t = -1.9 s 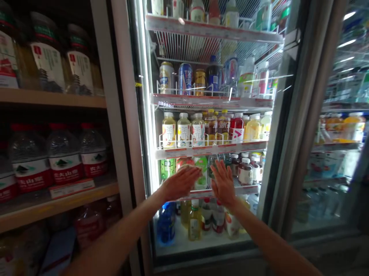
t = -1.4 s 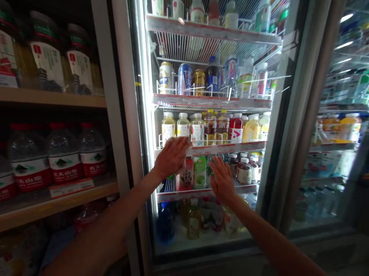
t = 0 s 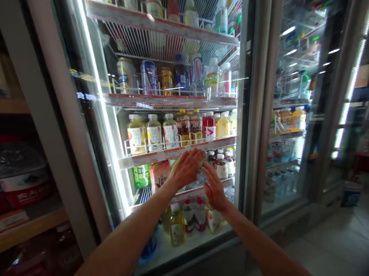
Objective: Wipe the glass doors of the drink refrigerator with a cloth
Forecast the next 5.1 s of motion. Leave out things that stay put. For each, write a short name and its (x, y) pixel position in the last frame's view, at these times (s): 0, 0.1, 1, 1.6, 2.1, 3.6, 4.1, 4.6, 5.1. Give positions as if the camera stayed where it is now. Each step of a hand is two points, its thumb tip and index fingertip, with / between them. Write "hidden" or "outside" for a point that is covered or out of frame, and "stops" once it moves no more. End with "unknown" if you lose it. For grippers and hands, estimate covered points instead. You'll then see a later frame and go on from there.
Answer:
small beige cloth: (198, 158) (189, 158) (229, 156) (241, 146) (236, 136) (219, 122) (196, 122) (185, 122) (167, 126)
left hand: (198, 169)/(203, 155) (192, 171)/(193, 154) (166, 174)/(162, 159) (165, 174)/(161, 159) (164, 174)/(161, 159) (153, 156)/(146, 139) (150, 155)/(141, 139) (152, 156)/(142, 139) (174, 147)/(172, 129)
right hand: (206, 181)/(205, 167) (194, 176)/(193, 160) (218, 163)/(222, 150) (232, 153)/(240, 142) (226, 146)/(230, 133) (215, 129)/(217, 113) (194, 135)/(191, 120) (186, 132)/(178, 118) (170, 141)/(171, 120)

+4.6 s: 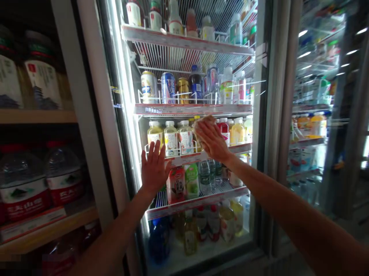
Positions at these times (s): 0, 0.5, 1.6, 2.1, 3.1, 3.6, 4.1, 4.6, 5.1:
small beige cloth: (204, 129) (189, 134) (181, 117) (142, 92) hidden hidden (235, 94) (224, 85) (253, 92)
left hand: (172, 161)/(166, 145) (193, 153)/(193, 136) (174, 123)/(178, 108) (157, 117)/(156, 100) (156, 138)/(151, 121) (156, 138)/(149, 120) (156, 137)/(147, 119) stops
right hand: (205, 139)/(198, 125) (192, 147)/(194, 128) (210, 139)/(210, 124) (210, 141)/(211, 126) unknown

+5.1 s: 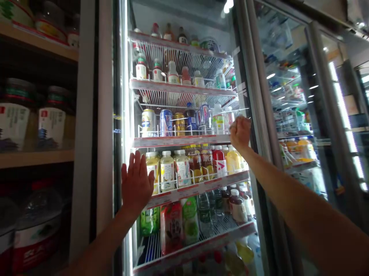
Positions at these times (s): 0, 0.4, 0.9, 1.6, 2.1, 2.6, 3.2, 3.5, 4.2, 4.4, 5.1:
small beige cloth: (241, 125) (214, 119) (205, 111) (128, 157) (156, 206) (193, 178) (192, 220) (218, 193) (236, 195) (232, 196) (217, 216)
left hand: (152, 172)/(144, 154) (152, 172)/(144, 155) (147, 174)/(143, 155) (113, 184)/(105, 163) (137, 223)/(134, 202) (162, 241)/(161, 217) (173, 249)/(171, 223) (178, 243)/(175, 218) (185, 235)/(181, 213) (184, 232)/(182, 212) (186, 240)/(182, 221)
right hand: (227, 126)/(229, 115) (204, 129)/(203, 114) (190, 116)/(192, 103) (130, 179)/(114, 169) (159, 219)/(143, 211) (185, 205)/(180, 189) (192, 236)/(182, 224) (211, 207)/(211, 188) (230, 206)/(231, 188) (225, 207)/(222, 193) (220, 227)/(215, 213)

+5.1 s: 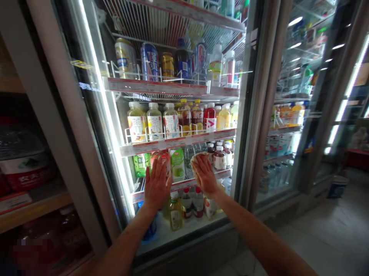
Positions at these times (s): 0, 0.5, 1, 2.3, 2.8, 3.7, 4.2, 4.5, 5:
small beige cloth: (199, 162) (201, 163) (168, 165) (111, 139) (146, 145) (122, 86) (163, 121) (162, 105) (183, 124)
left hand: (170, 176)/(166, 161) (165, 192)/(164, 176) (174, 184)/(176, 170) (133, 147)/(132, 129) (149, 154)/(154, 140) (137, 109)/(133, 89) (161, 127)/(170, 112) (163, 118)/(168, 101) (179, 130)/(192, 122)
right hand: (200, 169)/(197, 159) (193, 174)/(190, 163) (177, 180)/(178, 162) (182, 163)/(176, 151) (184, 157)/(178, 145) (185, 143)/(184, 129) (186, 143)/(184, 128) (192, 141)/(189, 126) (206, 142)/(202, 128)

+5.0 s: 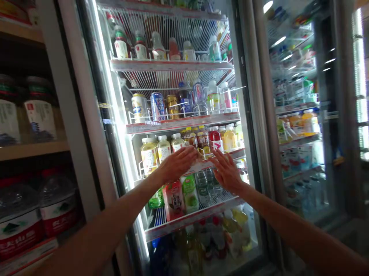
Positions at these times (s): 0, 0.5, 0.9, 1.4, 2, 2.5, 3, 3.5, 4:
small beige cloth: (190, 154) (192, 133) (196, 132) (214, 161) (204, 147) (199, 153) (254, 139) (256, 154) (248, 175)
left hand: (187, 160)/(198, 152) (195, 146)/(200, 134) (203, 152)/(207, 139) (208, 164)/(218, 154) (206, 161)/(212, 150) unknown
right hand: (215, 168)/(208, 156) (222, 170)/(215, 157) (227, 171)/(221, 158) (229, 172)/(223, 159) (231, 175)/(225, 162) (193, 161)/(192, 148) (241, 142)/(245, 131) (242, 158)/(247, 146) (237, 182)/(242, 170)

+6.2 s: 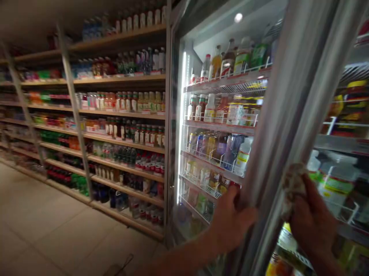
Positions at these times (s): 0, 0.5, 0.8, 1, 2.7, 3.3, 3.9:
small beige cloth: (294, 188) (138, 113) (123, 89) (146, 93) (122, 99) (159, 105) (140, 112)
glass refrigerator door: (216, 161) (193, 151) (169, 141) (144, 131) (131, 160) (145, 146) (139, 154)
right hand: (292, 192)/(302, 176) (137, 137)/(135, 105) (123, 98)/(115, 79) (138, 96)/(137, 82) (130, 104)/(123, 93) (153, 106)/(152, 97) (150, 113)/(151, 100)

